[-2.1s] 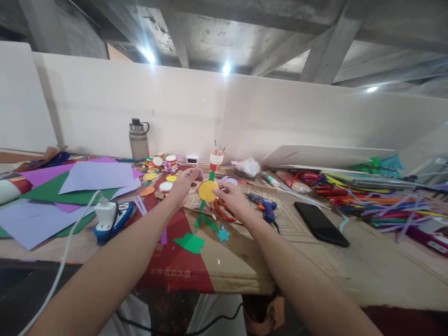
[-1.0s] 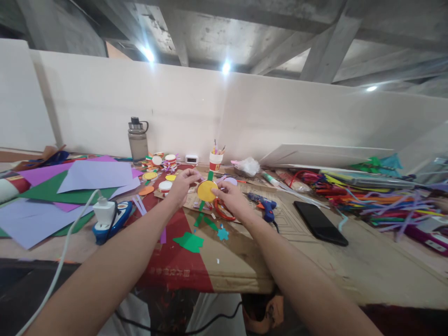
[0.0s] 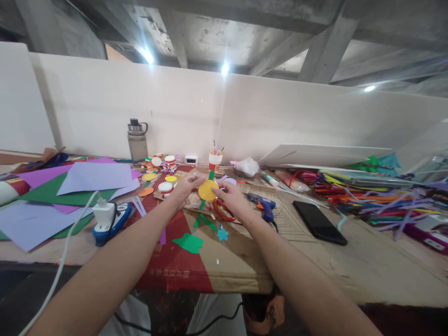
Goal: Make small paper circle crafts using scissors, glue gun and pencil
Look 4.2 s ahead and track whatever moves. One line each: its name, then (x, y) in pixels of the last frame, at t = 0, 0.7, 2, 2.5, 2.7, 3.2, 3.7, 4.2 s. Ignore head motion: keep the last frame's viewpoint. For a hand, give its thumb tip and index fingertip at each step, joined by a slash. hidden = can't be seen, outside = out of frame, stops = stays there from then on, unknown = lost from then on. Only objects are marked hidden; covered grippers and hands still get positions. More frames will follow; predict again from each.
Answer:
yellow paper circle craft with green stick: (209, 190) (214, 185) (202, 179) (194, 175) (193, 172) (193, 170) (195, 169) (209, 178)
red-handled scissors: (221, 209) (221, 209) (221, 209) (221, 209) (221, 200) (227, 188) (234, 166) (234, 178)
left hand: (206, 177)/(207, 182) (209, 184)/(207, 175) (205, 180)/(203, 177) (196, 174)/(193, 171) (194, 173)/(192, 169) (193, 175)/(190, 168) (191, 169)/(186, 160) (205, 177)/(198, 167)
right hand: (213, 188)/(213, 191) (219, 183)/(219, 187) (222, 181)/(224, 184) (227, 191)/(227, 185) (226, 210)/(229, 204) (227, 199)/(227, 186) (219, 173)/(226, 163) (217, 178)/(225, 171)

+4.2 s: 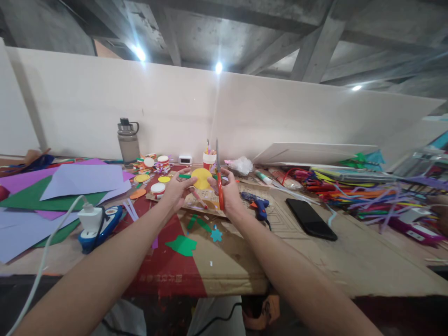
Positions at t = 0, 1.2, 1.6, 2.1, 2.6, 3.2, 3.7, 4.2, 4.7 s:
yellow paper circle craft with green stick: (202, 178) (164, 161) (168, 163) stops
red-handled scissors: (220, 182) (214, 194) (210, 198) stops
left hand: (198, 178)/(191, 168) (164, 158)/(160, 159) (166, 159)/(163, 160) stops
right hand: (209, 178)/(218, 171) (204, 193)/(206, 185) (200, 198)/(200, 194) (199, 198)/(204, 204) (198, 201)/(207, 208) (197, 202)/(207, 209) (197, 200)/(203, 206) stops

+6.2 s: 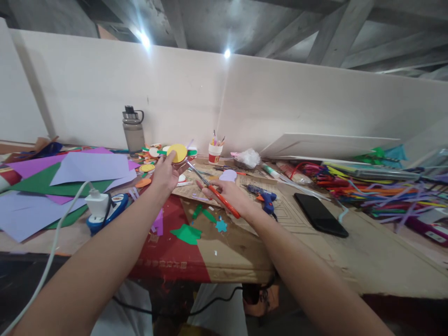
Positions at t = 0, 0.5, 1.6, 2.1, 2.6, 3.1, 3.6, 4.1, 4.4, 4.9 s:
yellow paper circle craft with green stick: (177, 153) (177, 153) (172, 150) (173, 147) (185, 149) (193, 150) (198, 154) stops
red-handled scissors: (213, 189) (213, 189) (213, 187) (213, 185) (217, 181) (223, 178) (225, 177) stops
left hand: (176, 150)/(174, 150) (176, 150)/(175, 150) (171, 149)/(172, 147) (175, 150)/(173, 146) (180, 153)/(179, 147) (190, 158)/(186, 153) (198, 162)/(193, 156) (200, 163)/(194, 159) stops
right hand: (202, 190)/(207, 196) (202, 191)/(208, 196) (202, 189)/(204, 187) (203, 186)/(205, 182) (205, 182)/(209, 183) (209, 177)/(213, 179) (212, 176)/(213, 176) stops

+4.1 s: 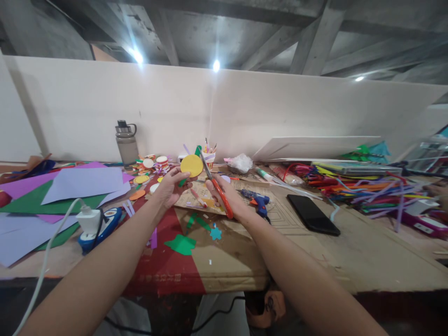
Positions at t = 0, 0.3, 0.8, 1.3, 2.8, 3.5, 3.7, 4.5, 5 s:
yellow paper circle craft with green stick: (192, 166) (192, 166) (191, 166) (190, 168) (190, 168) (174, 163) (180, 166) (200, 180) (203, 184)
red-handled scissors: (216, 185) (217, 185) (216, 185) (216, 186) (215, 187) (214, 192) (213, 202) (217, 207) (217, 207)
left hand: (191, 173)/(186, 170) (192, 174)/(186, 169) (192, 175)/(187, 169) (194, 174)/(191, 164) (194, 175)/(192, 163) (179, 169)/(175, 162) (185, 171)/(181, 162) (203, 188)/(202, 177) (206, 191)/(204, 180)
right hand: (205, 183)/(204, 182) (205, 183)/(204, 181) (204, 185)/(204, 182) (204, 186)/(204, 183) (204, 185)/(204, 183) (206, 190)/(209, 189) (213, 199)/(218, 195) (213, 175)/(212, 177) (215, 176)/(215, 180)

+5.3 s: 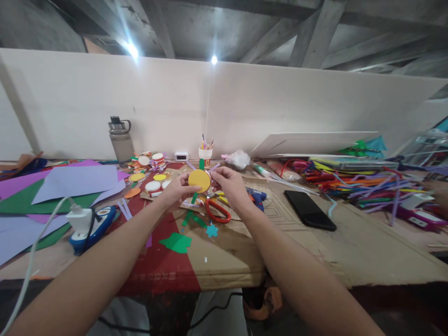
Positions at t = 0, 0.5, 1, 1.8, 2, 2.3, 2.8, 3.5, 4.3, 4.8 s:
yellow paper circle craft with green stick: (199, 181) (199, 181) (190, 172) (184, 171) (183, 171) (184, 171) (182, 168) (176, 167) (186, 167) (198, 176)
red-handled scissors: (214, 206) (214, 206) (214, 206) (214, 206) (214, 206) (214, 206) (210, 202) (206, 195) (225, 173) (223, 178)
left hand: (202, 189)/(201, 177) (203, 188)/(202, 178) (195, 178)/(193, 168) (190, 175)/(187, 162) (190, 174)/(187, 163) (189, 175)/(187, 165) (186, 172)/(183, 166) (180, 171)/(176, 165) (188, 174)/(183, 170) (199, 183)/(195, 176)
right hand: (210, 173)/(210, 176) (211, 174)/(211, 178) (213, 172)/(214, 176) (210, 179)/(208, 177) (209, 180)/(208, 175) (207, 179)/(206, 177) (213, 206)/(213, 197) (208, 198)/(214, 185) (212, 170)/(215, 170) (205, 178)/(210, 174)

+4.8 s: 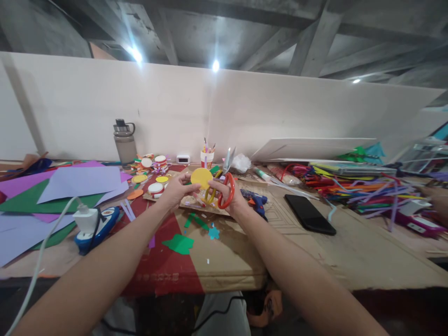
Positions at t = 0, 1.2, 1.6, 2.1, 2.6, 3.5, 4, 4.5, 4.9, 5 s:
yellow paper circle craft with green stick: (202, 178) (175, 162) (168, 159) stops
red-handled scissors: (227, 181) hidden (212, 193) (209, 194) stops
left hand: (202, 185)/(198, 179) (172, 161)/(170, 162) (165, 159)/(163, 161) (168, 161)/(167, 161) (168, 161)/(168, 162) stops

